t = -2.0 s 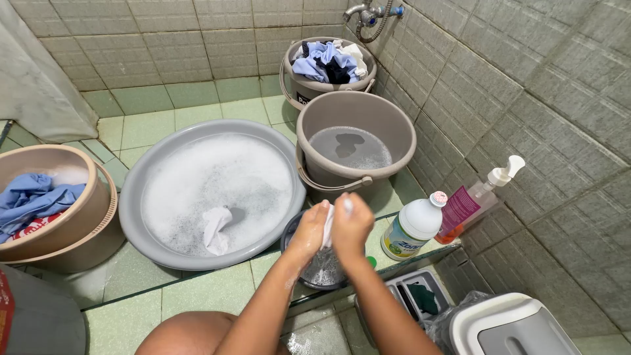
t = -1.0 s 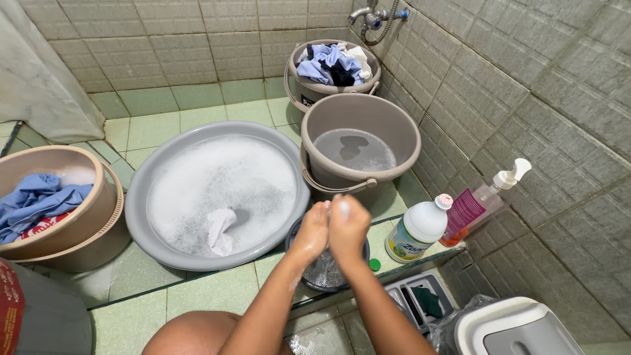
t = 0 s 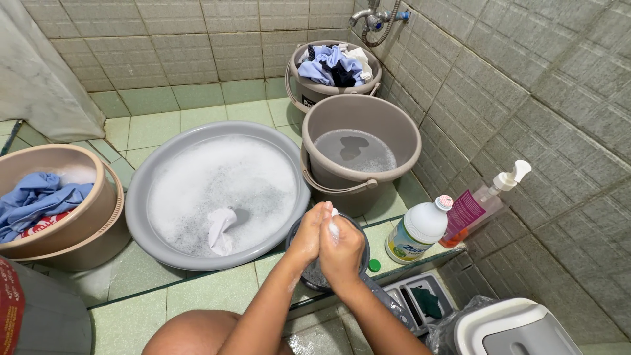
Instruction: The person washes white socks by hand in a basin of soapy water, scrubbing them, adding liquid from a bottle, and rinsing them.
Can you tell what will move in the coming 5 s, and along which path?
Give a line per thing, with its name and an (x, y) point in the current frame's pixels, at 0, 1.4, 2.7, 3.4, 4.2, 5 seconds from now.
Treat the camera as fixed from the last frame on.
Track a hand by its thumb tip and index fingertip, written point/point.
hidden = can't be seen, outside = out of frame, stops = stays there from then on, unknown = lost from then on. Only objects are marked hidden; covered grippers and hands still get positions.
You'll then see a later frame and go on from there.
white sock with black logo: (333, 227) (309, 201) (323, 243) (323, 230) (325, 235) (324, 235)
left hand: (328, 202)/(336, 216) (269, 179)/(267, 180) (315, 207)/(323, 221) (318, 207)/(330, 222) (326, 204)/(335, 221) (320, 199)/(333, 212)
right hand: (333, 212)/(332, 227) (373, 220)/(378, 222) (311, 219)/(313, 232) (325, 204)/(328, 215) (327, 195)/(331, 209) (304, 218)/(310, 228)

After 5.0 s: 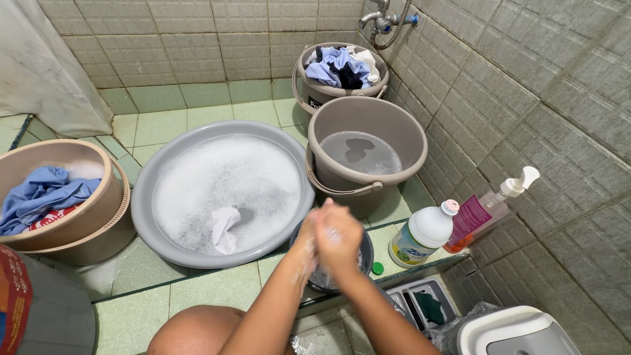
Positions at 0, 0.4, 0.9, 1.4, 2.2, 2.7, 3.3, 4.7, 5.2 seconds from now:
white sock with black logo: (331, 236) (330, 227) (335, 223) (327, 203) (333, 210) (330, 212) (347, 221) (346, 224) (335, 224)
left hand: (328, 200)/(341, 213) (325, 200)/(341, 214) (326, 195)/(340, 217) (320, 197)/(295, 167) (315, 198)/(283, 177) (336, 210)/(314, 178) (345, 233)/(341, 215) (335, 205)/(343, 221) (332, 206)/(335, 220)
right hand: (313, 218)/(319, 228) (337, 184)/(345, 200) (362, 179)/(366, 195) (359, 219)/(358, 212) (377, 219)/(381, 214) (353, 220)/(349, 228) (365, 200)/(361, 207) (368, 197)/(360, 211) (327, 227)/(328, 237)

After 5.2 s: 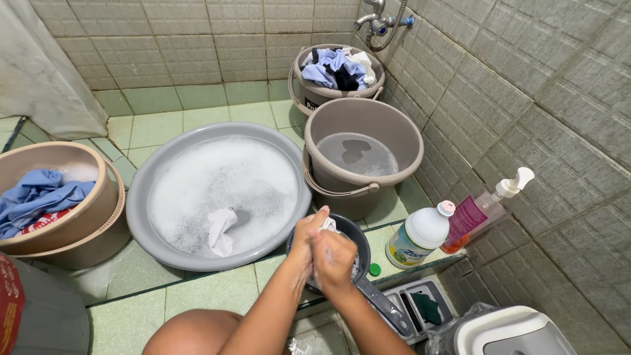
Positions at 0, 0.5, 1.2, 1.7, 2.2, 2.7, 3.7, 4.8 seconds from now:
white sock with black logo: (328, 227) (332, 226) (339, 235) (331, 237) (327, 235) (339, 218) (327, 218) (318, 227)
left hand: (325, 208)/(328, 222) (325, 209)/(328, 228) (337, 214)/(343, 232) (330, 212)/(339, 228) (325, 211)/(333, 227) (306, 196)/(320, 207) (323, 214)/(320, 200) (313, 203)/(320, 220)
right hand: (320, 231)/(321, 240) (324, 232)/(327, 249) (349, 195)/(347, 217) (337, 198)/(339, 223) (324, 213)/(326, 232) (385, 197)/(379, 223) (351, 213)/(348, 217) (311, 230)/(318, 246)

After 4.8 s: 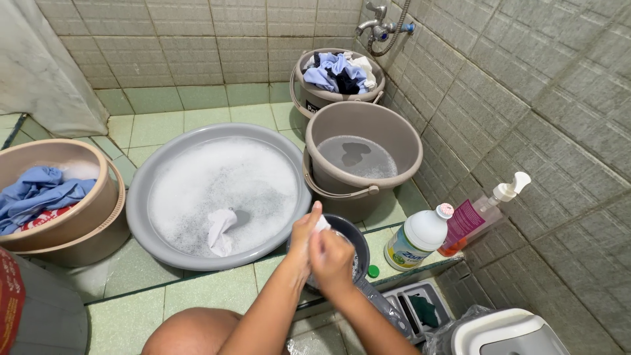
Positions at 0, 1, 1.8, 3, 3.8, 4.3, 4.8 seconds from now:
white sock with black logo: (322, 226) (354, 234) (337, 231) (330, 237) (322, 249) (322, 248) (332, 242)
left hand: (318, 203)/(324, 219) (355, 234)/(356, 235) (332, 202)/(340, 215) (331, 213)/(333, 227) (331, 210)/(332, 227) (334, 211)/(334, 225) (338, 215)/(349, 226)
right hand: (316, 228)/(323, 244) (364, 198)/(360, 208) (347, 221)/(341, 238) (339, 197)/(340, 220) (319, 224)/(322, 235) (321, 223)/(325, 222) (341, 209)/(344, 225)

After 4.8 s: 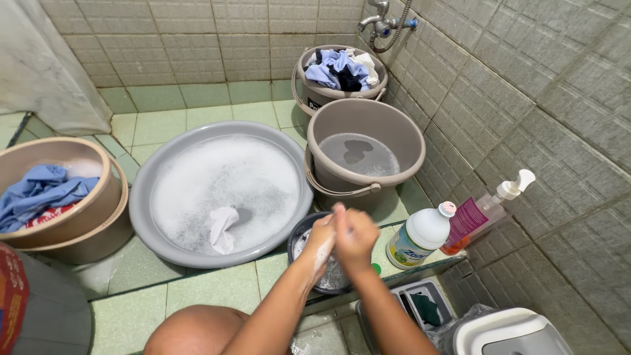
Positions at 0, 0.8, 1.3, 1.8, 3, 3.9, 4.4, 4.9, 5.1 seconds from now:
white sock with black logo: (330, 240) (324, 254) (327, 244) (318, 239) (333, 232) (324, 233) (332, 238) (331, 237) (327, 243)
left hand: (337, 212)/(348, 224) (316, 248)/(316, 246) (337, 218)/(344, 227) (319, 234)/(310, 234) (324, 218)/(323, 224) (324, 230)/(313, 229) (331, 211)/(328, 206) (319, 218)/(326, 232) (320, 223)/(324, 233)
right hand: (340, 207)/(343, 223) (328, 253)/(331, 248) (314, 227)/(326, 245) (324, 229)/(333, 233) (341, 213)/(340, 231) (331, 232)/(337, 233) (336, 230)/(325, 236) (339, 215)/(334, 233) (314, 224)/(326, 239)

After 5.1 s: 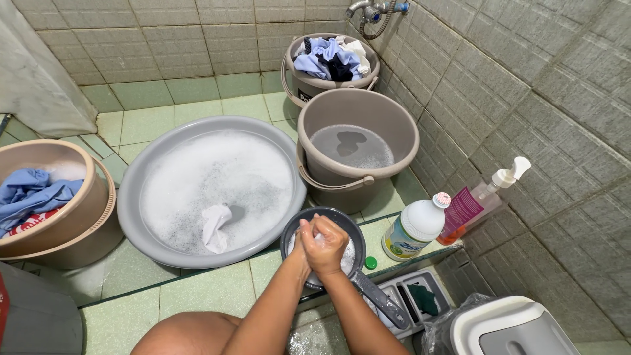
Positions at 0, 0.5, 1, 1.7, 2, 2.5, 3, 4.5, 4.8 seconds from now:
white sock with black logo: (318, 240) (320, 241) (302, 216) (234, 208) (228, 208) stops
white sock with black logo: hidden hidden hidden hidden (324, 253) (329, 231) (328, 225) (335, 226) (327, 232)
left hand: (314, 217)/(319, 228) (317, 208)/(326, 222) (258, 188)/(257, 187) (265, 203)/(254, 193) (312, 227)/(309, 214) (315, 208)/(322, 225) (301, 199)/(315, 220) (322, 229)/(320, 230) (312, 232)/(312, 234)
right hand: (305, 220)/(317, 236) (328, 204)/(329, 222) (341, 230)/(338, 223) (322, 231)/(319, 222) (329, 257)/(322, 233) (328, 217)/(324, 220) (353, 212)/(349, 210) (345, 218)/(347, 203) (341, 216)/(343, 216)

